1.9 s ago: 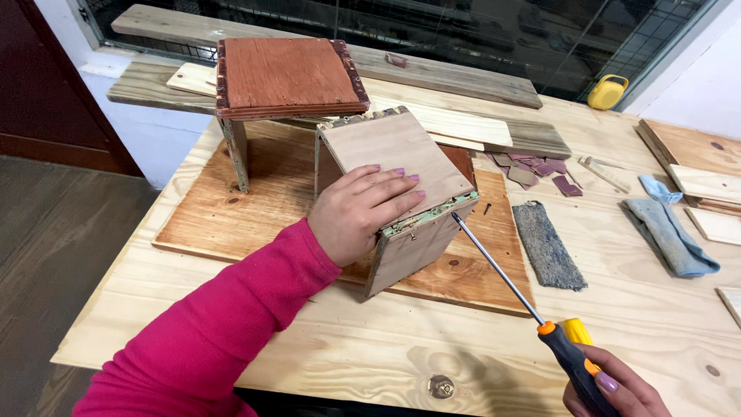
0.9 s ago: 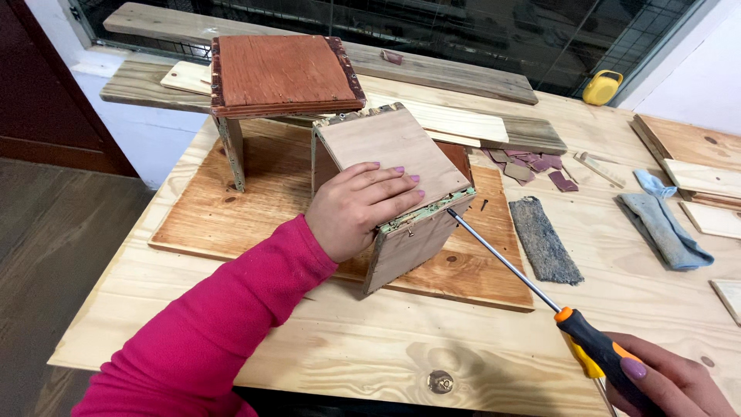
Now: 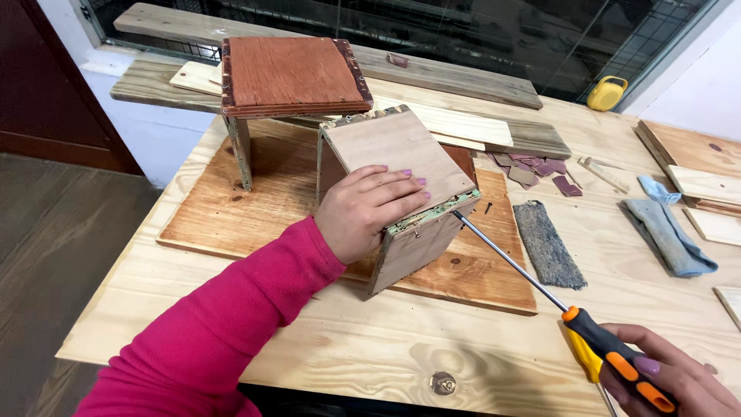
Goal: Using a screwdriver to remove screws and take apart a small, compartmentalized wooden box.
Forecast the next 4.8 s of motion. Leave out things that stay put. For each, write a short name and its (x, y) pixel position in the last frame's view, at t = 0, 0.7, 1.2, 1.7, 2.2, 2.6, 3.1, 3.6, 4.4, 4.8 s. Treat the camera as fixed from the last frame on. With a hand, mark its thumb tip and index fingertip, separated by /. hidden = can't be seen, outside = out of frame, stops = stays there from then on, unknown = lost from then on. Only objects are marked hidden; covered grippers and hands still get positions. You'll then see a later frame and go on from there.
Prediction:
black and orange screwdriver: (567, 310) (569, 309) (570, 312) (575, 315) (561, 327) (588, 332) (570, 321) (574, 314) (569, 314) (577, 313)
right hand: (624, 364)/(597, 349) (623, 355)/(597, 354) (617, 364)/(618, 325) (620, 367)/(630, 351) (627, 373)/(618, 349) (643, 384)/(639, 357) (633, 365)/(625, 346) (635, 362)/(628, 343) (613, 373)/(623, 352) (620, 358)/(645, 347)

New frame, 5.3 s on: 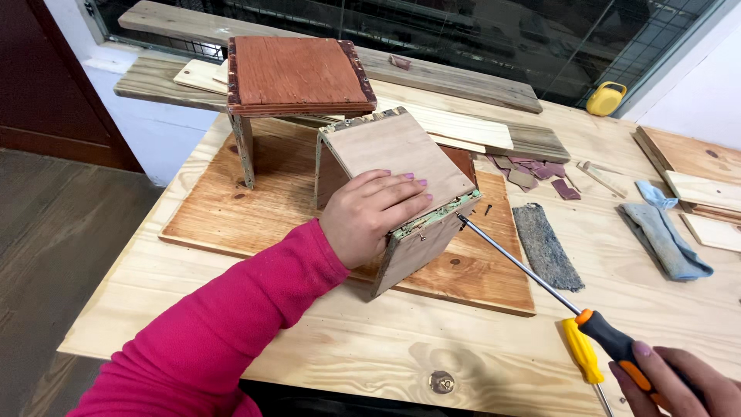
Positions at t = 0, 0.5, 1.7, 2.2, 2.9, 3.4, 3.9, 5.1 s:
right hand: (617, 364)/(641, 340) (622, 368)/(626, 343) (621, 375)/(631, 353) (628, 400)/(636, 350) (632, 382)/(638, 350) (635, 385)/(663, 347) (634, 390)/(663, 359) (616, 366)/(647, 347)

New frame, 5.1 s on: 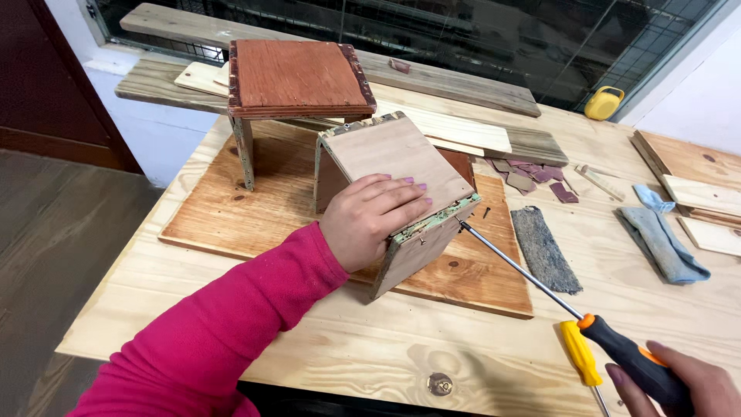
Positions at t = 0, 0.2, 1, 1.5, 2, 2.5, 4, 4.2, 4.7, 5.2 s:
right hand: (612, 366)/(643, 348) (628, 371)/(634, 349) (627, 370)/(658, 358) (628, 378)/(641, 357) (631, 379)/(637, 359) (632, 378)/(638, 359) (602, 378)/(641, 353) (610, 385)/(627, 347) (610, 370)/(632, 350) (613, 372)/(656, 346)

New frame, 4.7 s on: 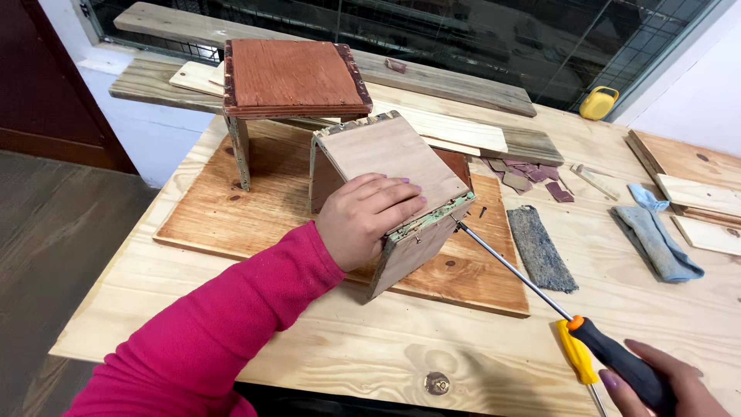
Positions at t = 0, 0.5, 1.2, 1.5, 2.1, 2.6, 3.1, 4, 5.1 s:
black and orange screwdriver: (572, 321) (578, 321) (577, 318) (581, 324) (582, 322) (584, 322) (587, 323) (582, 321) (575, 326)
right hand: (607, 369)/(629, 349) (610, 372)/(653, 346) (622, 366)/(639, 341) (619, 369)/(653, 359) (621, 366)/(657, 360) (620, 365)/(661, 360) (622, 367)/(661, 360) (623, 366)/(644, 346) (632, 374)/(630, 346)

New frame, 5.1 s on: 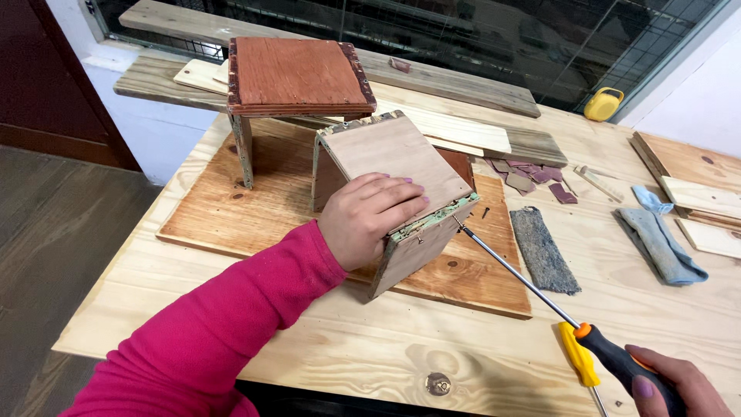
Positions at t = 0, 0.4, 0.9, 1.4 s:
black and orange screwdriver: (579, 328) (574, 334) (570, 342) (549, 342)
right hand: (636, 377)/(634, 349) (597, 374)/(627, 357) (596, 379)/(624, 365) (577, 382)/(604, 362)

